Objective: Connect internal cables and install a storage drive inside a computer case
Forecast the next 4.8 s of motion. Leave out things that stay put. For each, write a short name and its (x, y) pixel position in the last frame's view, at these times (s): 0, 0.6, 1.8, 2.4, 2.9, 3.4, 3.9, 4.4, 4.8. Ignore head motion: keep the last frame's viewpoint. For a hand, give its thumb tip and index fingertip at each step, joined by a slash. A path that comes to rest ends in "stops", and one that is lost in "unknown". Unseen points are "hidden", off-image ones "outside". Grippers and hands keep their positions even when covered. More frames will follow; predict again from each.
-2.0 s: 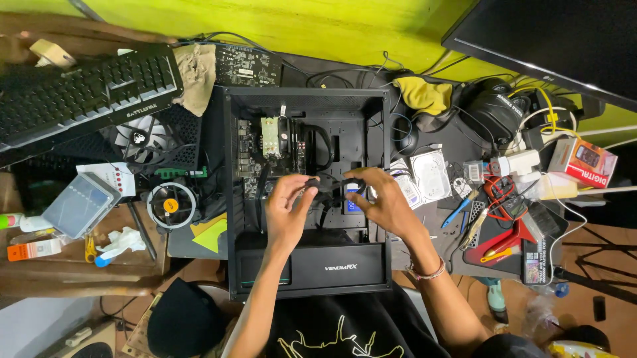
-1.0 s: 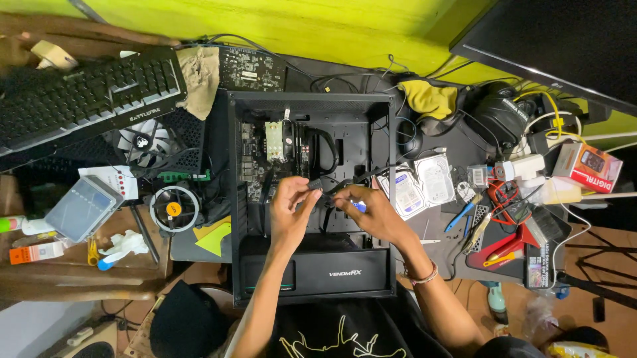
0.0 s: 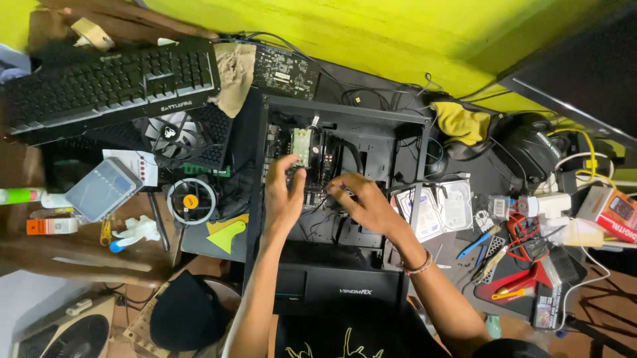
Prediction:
black power cable with connector: (318, 187) (309, 177) (303, 183) (304, 189) (301, 188) (291, 191) (292, 191) (299, 187) (307, 186)
left hand: (302, 168)/(297, 156) (288, 113)/(293, 122) (276, 138)/(275, 126) (275, 144)/(271, 136) (286, 183)/(284, 173) (280, 199)/(282, 187) (279, 191)/(277, 180) (284, 146)/(286, 139) (285, 146)/(287, 148)
right hand: (333, 191)/(329, 190) (315, 158)/(315, 135) (304, 167)/(301, 123) (295, 148)/(290, 120) (279, 122)/(278, 114) (263, 136)/(263, 122) (268, 138)/(278, 130) (276, 135)/(274, 126) (289, 137)/(287, 127)

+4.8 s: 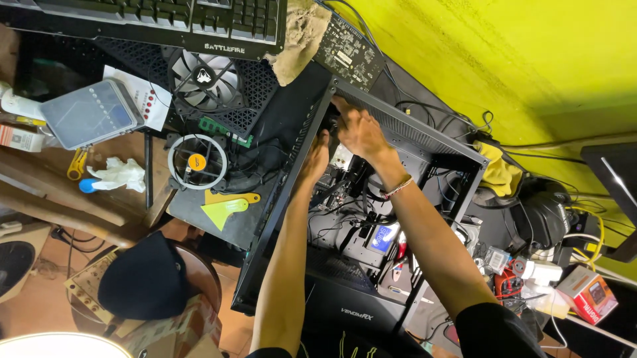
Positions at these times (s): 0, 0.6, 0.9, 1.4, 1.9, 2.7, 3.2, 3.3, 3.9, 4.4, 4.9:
left hand: (327, 136)/(323, 136) (339, 133)/(333, 108) (336, 126)/(336, 101) (330, 143)/(320, 140) (329, 148)/(323, 140) (325, 139)/(312, 145) (324, 154)/(323, 152) (324, 155)/(321, 151) (320, 152)/(318, 150) (325, 153)/(328, 158) (329, 156)/(333, 162)
right hand: (340, 129)/(339, 117) (342, 118)/(338, 110) (339, 120)/(336, 110) (333, 130)/(333, 113) (330, 139)/(323, 124) (328, 130)/(332, 124) (330, 118)/(339, 118) (334, 113)/(341, 119) (334, 112)/(340, 110) (341, 112)/(344, 106) (335, 119)/(348, 106)

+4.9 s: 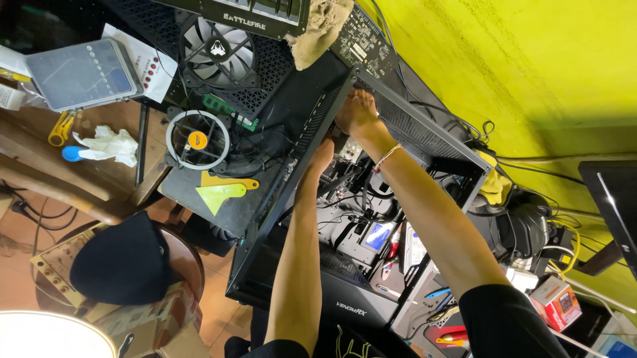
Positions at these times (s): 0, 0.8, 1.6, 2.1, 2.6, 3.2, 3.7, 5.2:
left hand: (331, 149)/(333, 156) (329, 146)/(331, 154) (327, 143)/(329, 148) (330, 144)/(330, 146) (332, 149)/(332, 146) (333, 148)/(333, 156) (350, 134)/(334, 124) (340, 137)/(322, 129)
right hand: (338, 112)/(352, 100) (337, 116)/(345, 107) (338, 118)/(344, 108) (342, 108)/(344, 106) (334, 123)/(350, 104) (348, 132)/(353, 106) (351, 114)/(347, 101) (341, 121)/(360, 94)

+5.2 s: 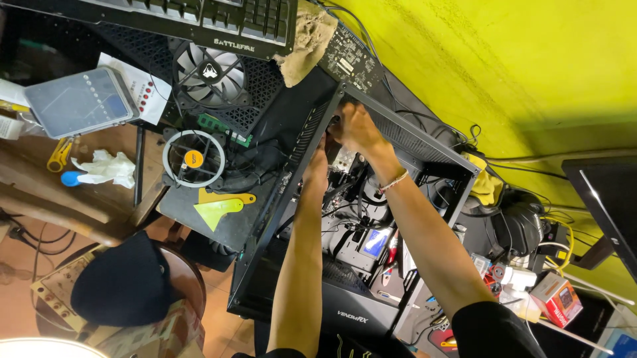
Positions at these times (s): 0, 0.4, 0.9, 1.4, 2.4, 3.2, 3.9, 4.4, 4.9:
left hand: (332, 148)/(315, 141) (323, 156)/(317, 141) (325, 153)/(321, 134) (329, 134)/(312, 133) (331, 139)/(326, 143) (324, 142)/(329, 140) (322, 148)/(319, 148) (325, 160)/(328, 166) (325, 156)/(326, 161)
right hand: (332, 133)/(348, 107) (332, 138)/(344, 121) (338, 130)/(345, 127) (348, 130)/(345, 133) (335, 137)/(342, 126) (343, 141)/(345, 125) (337, 141)/(342, 119) (339, 123)/(344, 112) (335, 125)/(342, 115)

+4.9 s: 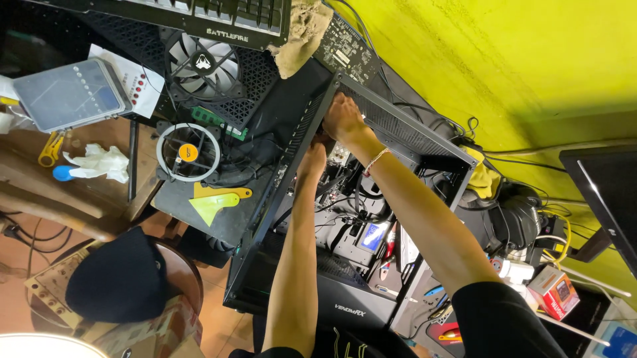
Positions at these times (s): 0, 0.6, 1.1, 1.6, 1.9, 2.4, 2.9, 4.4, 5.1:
left hand: (318, 150)/(320, 155) (318, 142)/(317, 144) (318, 147)/(314, 142) (321, 149)/(323, 150) (318, 146)/(318, 149) (321, 147)/(320, 153) (326, 153)/(327, 145) (331, 129)/(333, 112) (325, 127)/(333, 116)
right hand: (330, 119)/(336, 108) (329, 119)/(331, 111) (331, 108)/(334, 110) (329, 113)/(335, 105) (336, 106)/(336, 104) (330, 99)/(331, 108) (333, 107)/(337, 109) (361, 134)/(352, 123) (394, 192)/(379, 181)

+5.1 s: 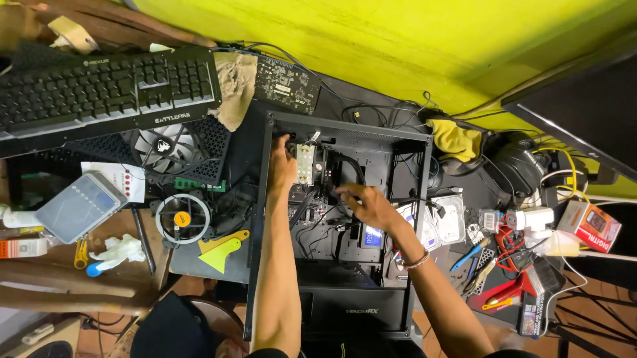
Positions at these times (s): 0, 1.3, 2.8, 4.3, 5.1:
black power cable with connector: (311, 197) (323, 201) (356, 229) (356, 244) (356, 244)
left hand: (289, 155)/(293, 142) (291, 147)/(292, 140) (329, 201)/(320, 148) (334, 277)/(333, 273) (351, 277)/(337, 274)
right hand: (347, 200)/(332, 194) (341, 210)/(335, 206) (366, 239)/(359, 226) (348, 275)/(346, 270) (343, 283)/(344, 277)

